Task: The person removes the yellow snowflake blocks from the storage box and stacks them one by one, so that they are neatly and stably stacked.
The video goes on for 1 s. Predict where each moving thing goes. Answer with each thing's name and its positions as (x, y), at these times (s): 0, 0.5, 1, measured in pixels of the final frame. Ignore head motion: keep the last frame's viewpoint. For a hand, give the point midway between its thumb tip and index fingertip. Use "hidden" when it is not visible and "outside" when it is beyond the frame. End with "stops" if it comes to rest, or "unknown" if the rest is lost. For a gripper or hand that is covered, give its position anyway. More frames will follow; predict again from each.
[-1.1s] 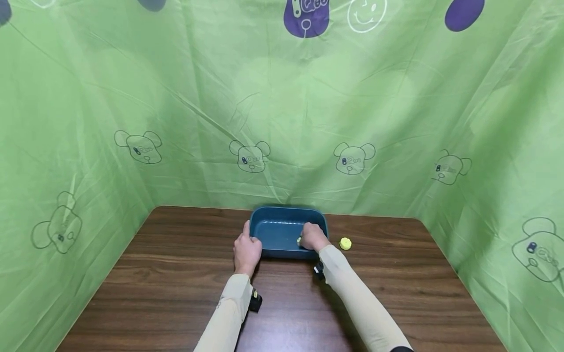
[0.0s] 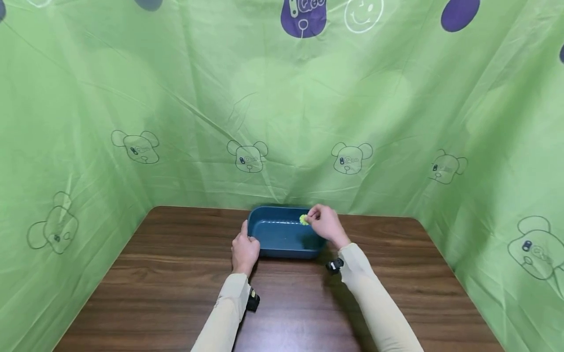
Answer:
yellow snowflake block: (304, 220) (341, 226) (343, 239)
right hand: (306, 220) (344, 224) (348, 238)

